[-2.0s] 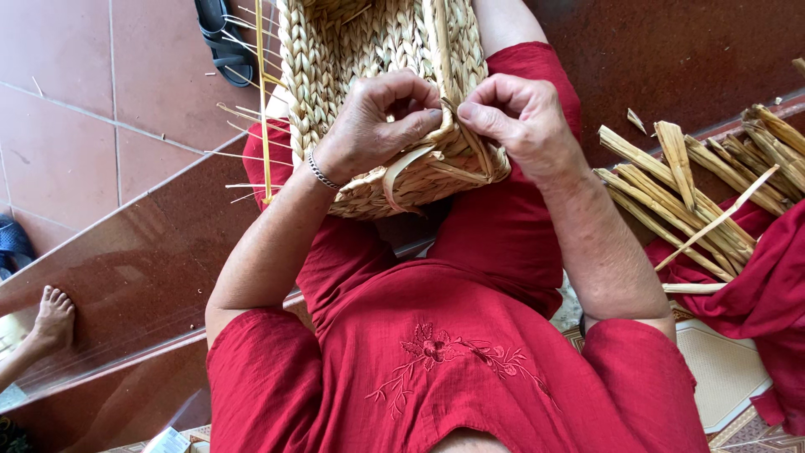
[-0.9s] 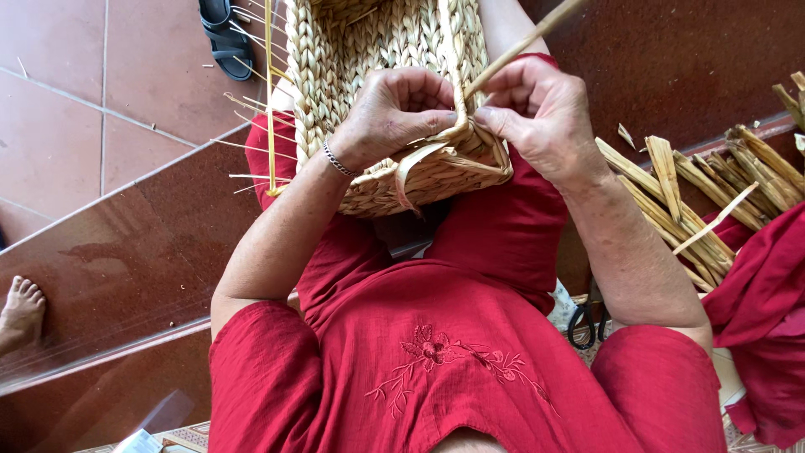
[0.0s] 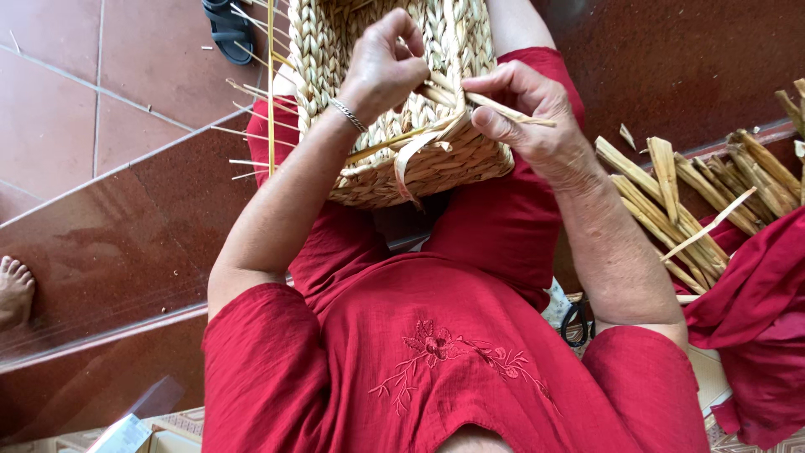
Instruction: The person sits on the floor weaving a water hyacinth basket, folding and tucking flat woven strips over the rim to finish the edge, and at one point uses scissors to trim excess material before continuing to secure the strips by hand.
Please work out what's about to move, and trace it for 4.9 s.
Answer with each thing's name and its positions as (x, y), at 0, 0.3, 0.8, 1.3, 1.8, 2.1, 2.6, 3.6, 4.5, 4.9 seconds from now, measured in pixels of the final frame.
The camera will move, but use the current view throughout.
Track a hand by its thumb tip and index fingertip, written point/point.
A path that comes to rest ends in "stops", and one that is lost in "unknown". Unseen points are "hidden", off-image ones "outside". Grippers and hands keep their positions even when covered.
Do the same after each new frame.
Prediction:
woven water hyacinth basket: (400, 88) (399, 83) (402, 78) (397, 86) (392, 84) (392, 81) (388, 74) (398, 77) (440, 124) (444, 140)
long flat pale hyacinth strip: (407, 154) (407, 154) (407, 154) (407, 154) (417, 145) (417, 142) (411, 140) (437, 131) (494, 252) (497, 227)
short narrow tan hyacinth strip: (491, 104) (470, 98) (479, 90) (435, 83) (435, 83) (435, 83) (435, 83) (435, 83) hidden hidden
left hand: (409, 71)/(411, 62) (403, 53)/(415, 58) (434, 71)/(440, 63) (399, 35)/outside (463, 95)/(463, 96) (462, 90)/(459, 97) (453, 84)/(447, 97) (431, 163)/(427, 109) (511, 234)/(539, 196) (492, 197)/(527, 185)
right hand: (474, 118)/(469, 89) (457, 115)/(470, 91) (487, 87)/(485, 83) (498, 121)/(485, 85) (454, 136)/(465, 102) (455, 126)/(471, 102) (455, 132)/(462, 96) (499, 92)/(508, 69) (592, 166)/(601, 154) (537, 194)/(550, 187)

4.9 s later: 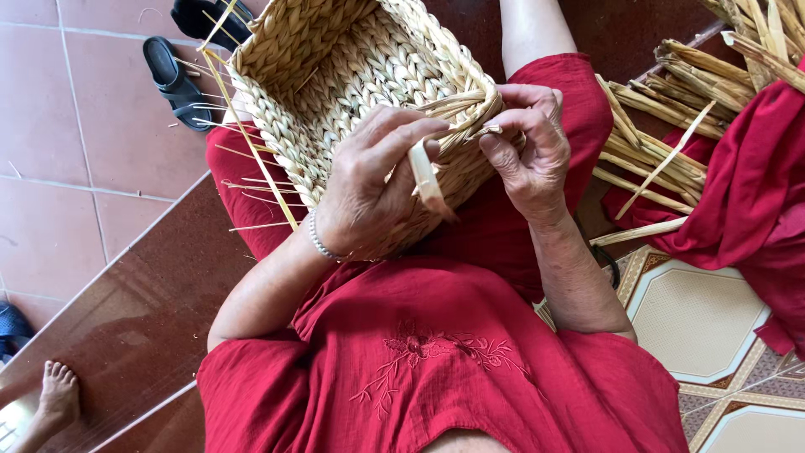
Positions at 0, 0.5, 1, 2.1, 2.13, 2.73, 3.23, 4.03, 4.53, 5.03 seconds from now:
woven water hyacinth basket: (365, 111) (366, 109) (368, 115) (364, 118) (364, 118) (368, 111) (369, 116) (367, 128) (368, 131) (361, 125)
long flat pale hyacinth strip: (424, 170) (434, 218) (399, 145) (437, 172) (437, 172) (428, 185) (403, 130) (380, 93) (370, 78) (438, 153)
left hand: (424, 149)/(444, 122) (443, 179)/(460, 149) (439, 129)/(445, 113) (449, 153)/(468, 135) (449, 150)/(467, 133) (461, 169)/(461, 124) (461, 114)/(458, 103) unknown
right hand: (479, 139)/(490, 128) (482, 118)/(492, 100) (468, 133)/(481, 106) (476, 144)/(494, 120) (475, 143)/(492, 118) (481, 143)/(497, 112) (475, 147)/(496, 116) (482, 150)/(503, 116) (485, 151)/(510, 120) (481, 148)/(515, 139)

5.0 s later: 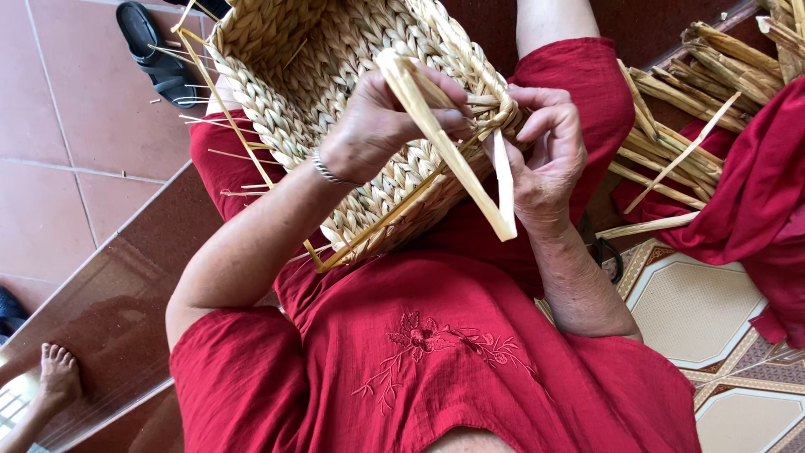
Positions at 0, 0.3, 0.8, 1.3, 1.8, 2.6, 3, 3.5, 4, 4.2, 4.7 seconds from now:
long flat pale hyacinth strip: (443, 141) (447, 140) (474, 147) (469, 148) (479, 142) (475, 151) (466, 150) (475, 140) (516, 173) (504, 179) (510, 202)
left hand: (456, 112)/(461, 94) (465, 124)/(469, 108) (477, 132)/(476, 115) (474, 129)/(477, 113) (478, 128)/(482, 114) (484, 132)/(481, 113) (474, 129)/(476, 116) (475, 129)/(484, 125) (471, 135)/(475, 131) (462, 141)/(473, 128) (454, 142)/(465, 131)
right hand: (489, 137)/(525, 127) (486, 140)/(517, 132) (488, 140)/(515, 136) (473, 153)/(503, 135) (473, 149)/(502, 134) (473, 153)/(506, 146) (486, 162)/(498, 147) (480, 145)/(495, 141) (576, 222)/(580, 228) (578, 259)/(586, 262) (566, 274)/(570, 268)

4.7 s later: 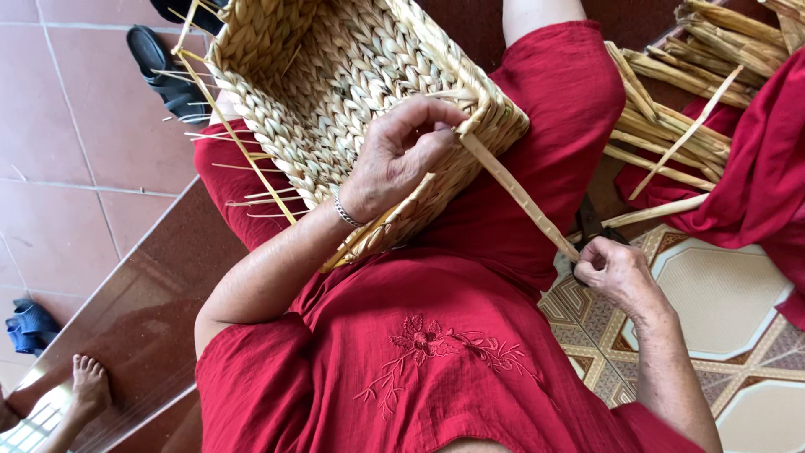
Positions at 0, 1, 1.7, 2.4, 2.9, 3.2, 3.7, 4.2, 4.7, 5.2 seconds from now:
woven water hyacinth basket: (360, 111) (364, 109) (362, 103) (361, 93) (368, 98) (369, 102) (361, 99) stops
long flat pale hyacinth strip: (518, 195) (479, 179) (468, 191) (371, 72) (390, 71) (398, 70) (376, 106) (401, 107) (400, 126) (395, 112)
left hand: (449, 133)/(459, 120) (451, 157)/(461, 113) (449, 158)/(451, 99) (342, 41)/(372, 49) unknown
right hand: (582, 266)/(586, 260) (477, 196)/(491, 217) (462, 227)/(478, 234) (476, 117)/(497, 57) (481, 129)/(509, 69) (484, 133)/(513, 74) (463, 144)/(507, 80) (463, 148)/(505, 84) (456, 146)/(512, 81) (451, 150)/(469, 145)

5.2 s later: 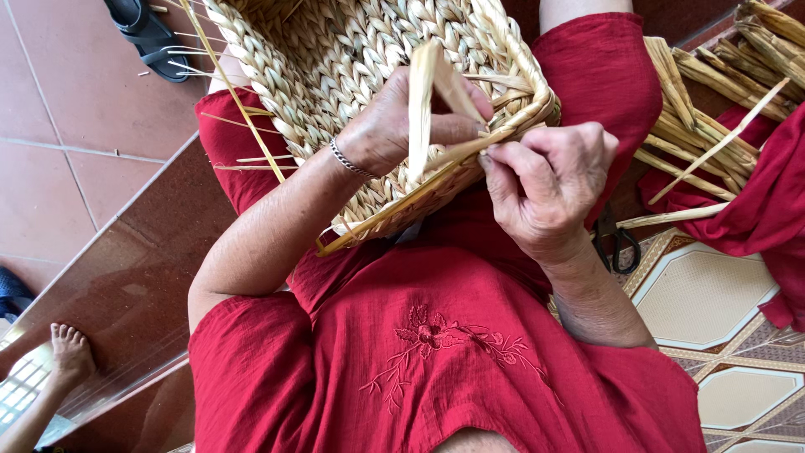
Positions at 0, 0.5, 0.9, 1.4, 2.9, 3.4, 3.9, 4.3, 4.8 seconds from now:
long flat pale hyacinth strip: (421, 107) (498, 184) (500, 201) (513, 220) (408, 72) (407, 70) (407, 67) (409, 95) (431, 100)
left hand: (476, 131)/(479, 115) (476, 132)/(491, 97) (471, 135)/(484, 93) (472, 137)/(468, 124) (370, 39)/(387, 42) unknown
right hand: (480, 154)/(500, 151) (524, 223)/(537, 227) (544, 287)/(549, 285) (514, 211)/(517, 199) (497, 131)/(538, 78) (486, 142)/(545, 87) (489, 138)/(540, 88) (480, 136)/(543, 89) (475, 138)/(539, 116)

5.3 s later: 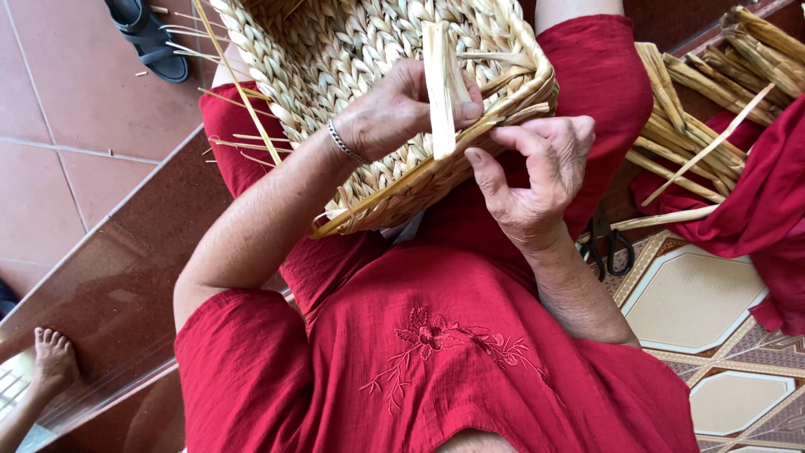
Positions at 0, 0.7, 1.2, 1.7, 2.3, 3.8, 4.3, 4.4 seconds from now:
woven water hyacinth basket: (384, 83) (385, 84) (386, 88) (385, 86) (389, 86) (431, 104) (409, 102) (410, 106)
long flat pale hyacinth strip: (439, 88) (427, 96) (438, 128) (493, 181) (500, 196) (493, 205) (428, 174) (412, 107)
left hand: (475, 113)/(478, 109) (454, 86)/(466, 106) (442, 80)/(459, 76) (450, 127)/(469, 91) (449, 142)/(462, 84) (493, 192)/(503, 115) (436, 98)/(443, 111) (414, 86)/(421, 96)
right hand: (467, 143)/(501, 135) (481, 142)/(503, 139) (501, 164)/(505, 173) (543, 275)/(550, 278) (493, 199)/(502, 179) (460, 276)/(477, 273) (527, 108)/(576, 17) (519, 120)/(581, 26)

